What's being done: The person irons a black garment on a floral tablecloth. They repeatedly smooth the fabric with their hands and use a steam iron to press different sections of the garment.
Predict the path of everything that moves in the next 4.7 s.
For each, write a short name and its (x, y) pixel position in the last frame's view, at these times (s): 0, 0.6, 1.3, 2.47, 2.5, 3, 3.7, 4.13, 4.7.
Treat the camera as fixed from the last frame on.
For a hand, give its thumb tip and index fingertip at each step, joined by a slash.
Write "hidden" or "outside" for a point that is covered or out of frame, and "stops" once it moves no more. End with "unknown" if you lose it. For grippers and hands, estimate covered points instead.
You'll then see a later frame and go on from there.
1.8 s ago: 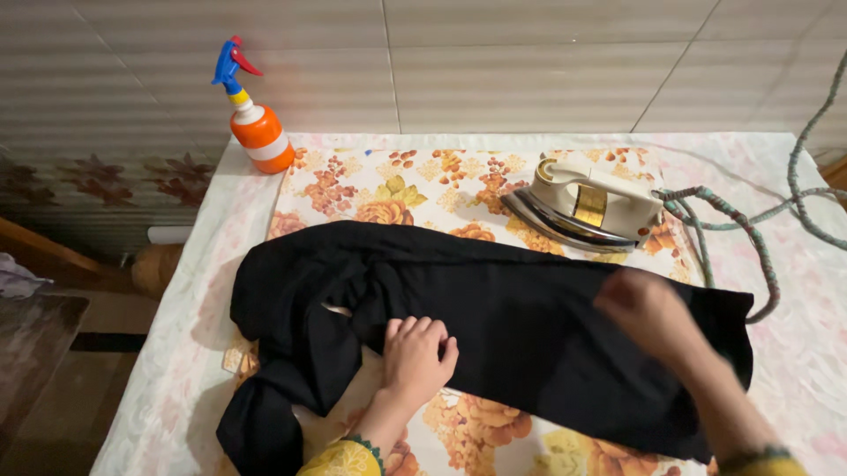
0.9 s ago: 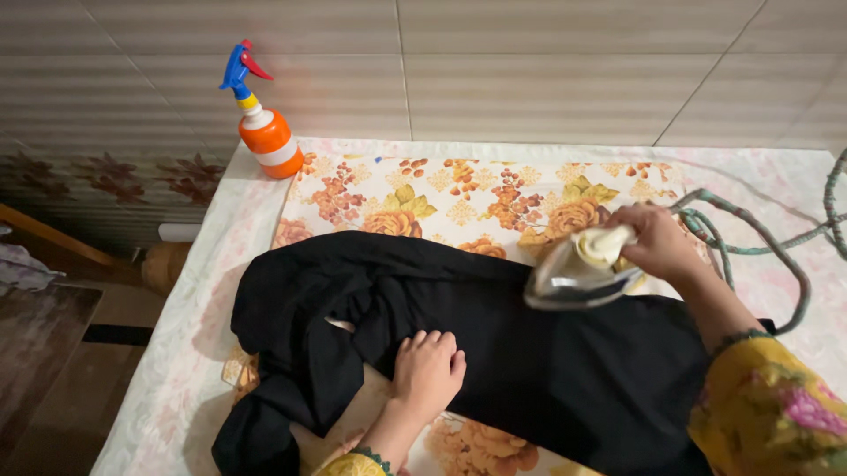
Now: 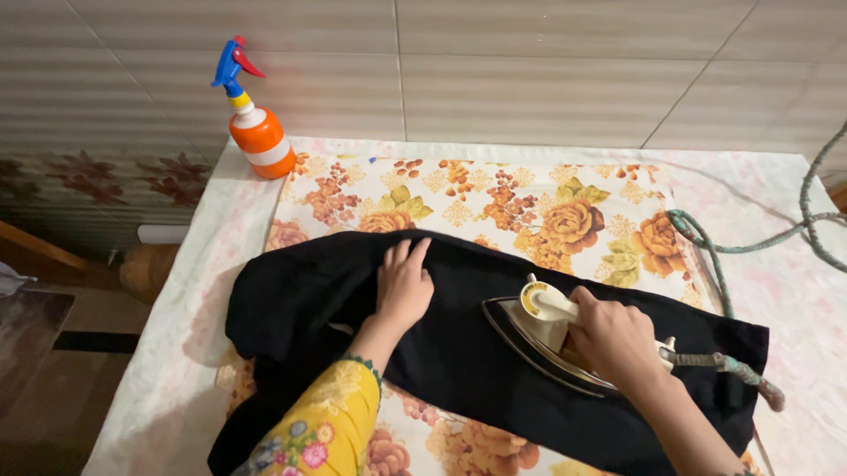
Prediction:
black garment: (457, 331) (457, 331) (463, 291) (459, 312) (460, 312) (463, 301) (463, 301) (463, 301) (463, 321)
cream and gold corded iron: (572, 337) (492, 256) (466, 363) (558, 384) (559, 392) (588, 389) (594, 247) (601, 221) (611, 220)
left hand: (421, 272)/(423, 240) (403, 272)/(414, 253) (359, 316)/(357, 303) (427, 363)/(430, 355) (428, 363)/(432, 354) (454, 344)/(458, 339) (470, 321)/(472, 311) (463, 322)/(467, 311) (405, 345)/(408, 317)
right hand: (574, 320)/(578, 304) (487, 230)/(498, 222) (466, 346)/(467, 334) (564, 367)/(555, 349) (565, 378)/(555, 358) (604, 366)/(598, 356) (607, 210)/(605, 211) (615, 189)/(618, 173) (522, 280)/(512, 245)

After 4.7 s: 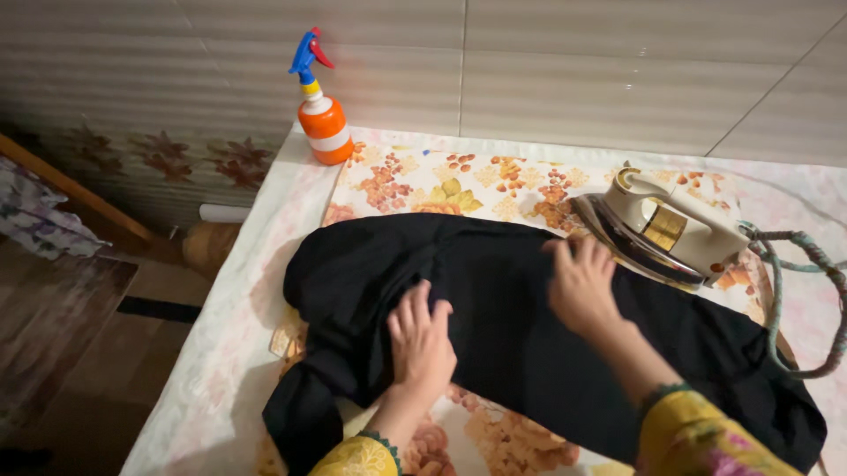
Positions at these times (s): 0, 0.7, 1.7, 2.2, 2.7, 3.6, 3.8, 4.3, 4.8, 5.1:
black garment: (496, 317) (537, 327) (554, 345) (554, 347) (552, 359) (564, 365) (550, 340) stops
left hand: (440, 333)/(445, 306) (491, 317)/(486, 286) (506, 311)/(518, 312) (453, 274)/(456, 282) (589, 326)/(586, 311) (599, 320)/(607, 304) (687, 366)/(687, 336) (700, 366)/(687, 349) (755, 408)/(741, 398) (766, 363)/(757, 351)
right hand: (559, 282)/(552, 247) (481, 338)/(467, 313) (587, 332)/(567, 330) (668, 357)/(673, 354) (637, 356)/(633, 347) (715, 362)/(702, 350) (699, 364)/(687, 370) (821, 365)/outside (770, 349)/(767, 335) (792, 354)/(768, 340)

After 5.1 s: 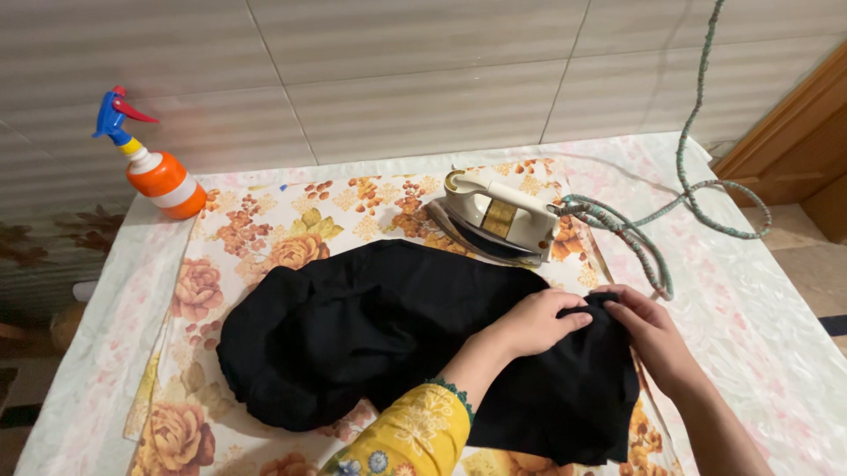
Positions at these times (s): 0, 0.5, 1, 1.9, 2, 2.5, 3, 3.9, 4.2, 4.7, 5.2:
black garment: (430, 341) (429, 342) (429, 343) (443, 351) (440, 350) (439, 350) (437, 348) (388, 272) (357, 272) (314, 246) (367, 320)
left hand: (589, 321)/(586, 311) (592, 311)/(576, 303) (581, 317)/(556, 307) (416, 265)/(414, 267) (399, 245)/(404, 254) (403, 247)/(394, 244) (398, 250)/(396, 245) (273, 191)/(265, 187) (217, 192)/(210, 187) (157, 197)/(142, 183) (231, 199)/(223, 191)
right hand: (612, 306)/(596, 299) (617, 312)/(601, 307) (611, 313)/(603, 309) (643, 321)/(639, 323) (644, 322)/(641, 324) (638, 325)/(637, 325) (635, 324)/(635, 322) (602, 239)/(607, 229) (564, 223)/(564, 220) (561, 204)/(560, 202) (575, 266)/(562, 267)

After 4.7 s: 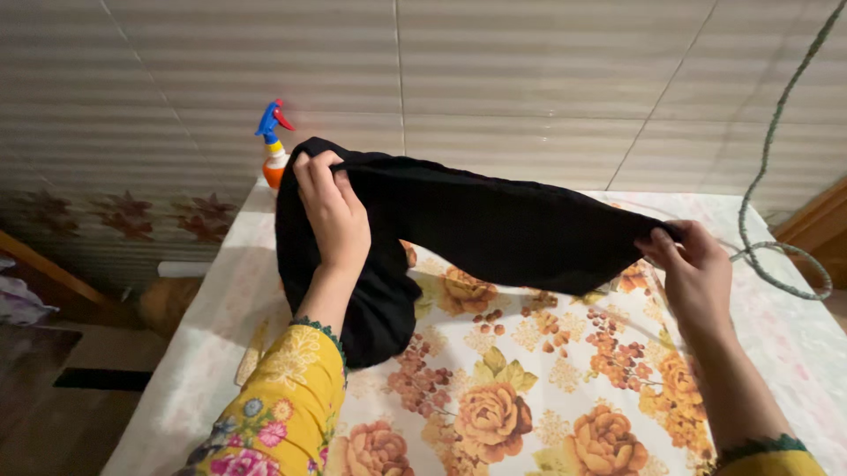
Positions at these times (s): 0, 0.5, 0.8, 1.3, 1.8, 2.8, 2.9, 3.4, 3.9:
black garment: (443, 231) (461, 308) (451, 331) (446, 326) (446, 317) (444, 321) (445, 321) (439, 325) (439, 325)
left hand: (339, 170)/(333, 158) (375, 185)/(371, 177) (410, 245)/(405, 242) (443, 284)/(434, 243) (457, 348)/(467, 333) (589, 442)/(592, 439) (589, 443)/(593, 438) (597, 464)/(597, 456) (594, 462)/(595, 451)
right hand: (657, 230)/(655, 229) (654, 293)/(638, 294) (639, 333)/(649, 331) (616, 368)/(647, 355) (604, 405)/(604, 364) (615, 354)/(627, 319) (614, 351)/(626, 315) (613, 327)/(622, 328) (605, 336)/(638, 329)

